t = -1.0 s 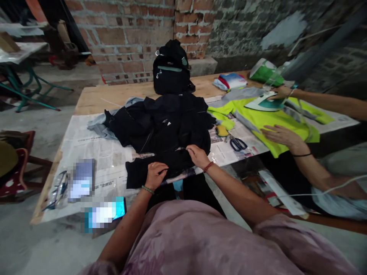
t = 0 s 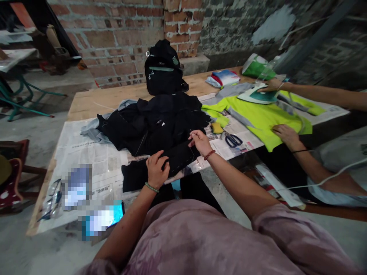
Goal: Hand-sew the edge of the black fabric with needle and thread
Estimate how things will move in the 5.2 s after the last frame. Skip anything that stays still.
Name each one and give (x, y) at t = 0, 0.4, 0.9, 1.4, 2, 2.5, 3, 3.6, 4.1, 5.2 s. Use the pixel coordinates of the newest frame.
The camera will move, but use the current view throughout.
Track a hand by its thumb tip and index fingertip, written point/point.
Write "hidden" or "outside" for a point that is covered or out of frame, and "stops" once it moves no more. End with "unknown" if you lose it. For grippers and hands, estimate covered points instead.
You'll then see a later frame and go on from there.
left hand: (167, 162)/(169, 158) (175, 158)/(176, 154) (173, 156)/(174, 158) (170, 157)/(174, 156) (180, 163)/(179, 160) (179, 166)/(181, 167) (178, 170)/(178, 165) (178, 163)/(179, 164) (176, 162)/(179, 163) (173, 165)/(176, 164)
right hand: (192, 132)/(191, 134) (193, 132)/(191, 134) (192, 146)/(188, 147) (183, 159)/(180, 161) (188, 161)/(184, 162) (191, 165)/(187, 166) (191, 166)/(187, 167) (193, 164)/(188, 164) (184, 162)/(181, 163) (189, 169)/(185, 170)

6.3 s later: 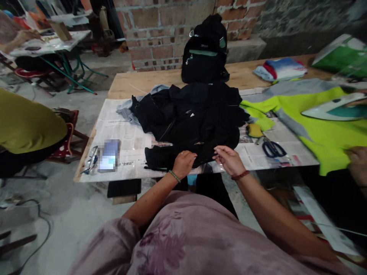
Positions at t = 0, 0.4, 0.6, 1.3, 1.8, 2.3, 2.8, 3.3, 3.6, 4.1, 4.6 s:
sewing needle with thread: (215, 155) (214, 156) (215, 157) (216, 147) (207, 153) (216, 148) (213, 147) (212, 145) (215, 144) (215, 146) hidden
right hand: (217, 149)/(216, 148) (215, 153)/(214, 152) (217, 153)/(216, 153) (214, 155)/(210, 153) (207, 158)/(205, 160) (215, 154)/(213, 156) (214, 152)/(213, 154) (214, 152)/(212, 153) (215, 152)/(212, 154) (216, 151)/(209, 147) (184, 168)/(179, 169)

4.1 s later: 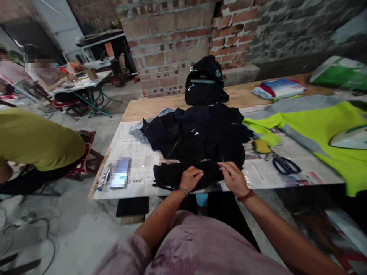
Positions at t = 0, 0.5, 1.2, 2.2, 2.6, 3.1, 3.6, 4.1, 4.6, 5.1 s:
sewing needle with thread: (222, 163) hidden hidden (207, 175) (208, 173) (206, 172) stops
right hand: (223, 168)/(217, 164) (192, 185)/(188, 186) (195, 186)/(191, 186) (211, 180)/(207, 179) (210, 176)/(206, 176) (210, 176)/(206, 177) (210, 178)/(206, 178) (209, 177)/(206, 178) stops

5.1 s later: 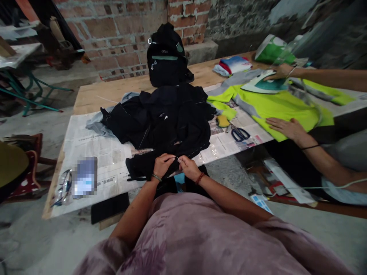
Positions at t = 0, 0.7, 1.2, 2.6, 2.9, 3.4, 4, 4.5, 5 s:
sewing needle with thread: (177, 158) (177, 158) (176, 156) (177, 156) (177, 157) (176, 156) (177, 155) (175, 151) (175, 150)
right hand: (179, 161)/(178, 164) (179, 160)/(176, 162) (178, 159)/(176, 160) (179, 159)/(177, 161) (180, 158)/(178, 160) (180, 161)/(178, 163) (178, 160)/(178, 163) (186, 152)/(184, 154) (174, 151)/(174, 152)

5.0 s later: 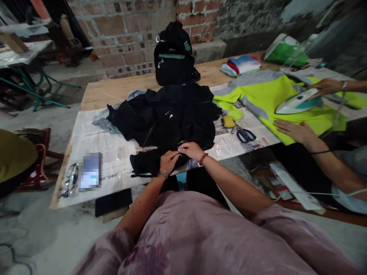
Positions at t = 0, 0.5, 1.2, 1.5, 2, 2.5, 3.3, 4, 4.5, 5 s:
sewing needle with thread: (178, 149) (178, 147) (178, 149) (179, 148) (182, 145) (196, 121) (194, 131) (193, 138) (197, 139) (198, 139)
left hand: (178, 155)/(180, 153) (177, 155)/(180, 153) (177, 155)/(180, 154) (178, 155)/(181, 154) (179, 157)/(182, 156) (179, 156)/(182, 156) (179, 156)/(181, 156) (175, 160)/(177, 160) (177, 160)/(176, 156) (176, 164)/(180, 162)
right hand: (178, 149)/(177, 151) (180, 147)/(180, 147) (179, 152)/(178, 149) (179, 149)/(180, 148) (183, 141)/(184, 142) (198, 123)/(194, 123) (261, 34)/(247, 30) (195, 137)/(192, 138) (199, 139)/(197, 139) (200, 139)/(197, 139)

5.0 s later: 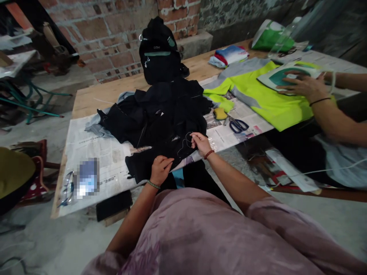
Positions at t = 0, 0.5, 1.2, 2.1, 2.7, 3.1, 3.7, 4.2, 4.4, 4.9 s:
sewing needle with thread: (190, 134) (183, 144) (178, 150) (179, 150) (179, 151) (179, 151) (179, 148) (177, 152) (176, 152) (173, 152)
right hand: (192, 135)/(190, 135) (188, 148)/(181, 145) (177, 156)/(176, 156) (178, 155)/(177, 156) (179, 155)/(178, 156) (179, 157)/(178, 157) (181, 148)/(178, 149) (181, 152)/(176, 153) (180, 153)/(176, 154) (177, 152)/(172, 152)

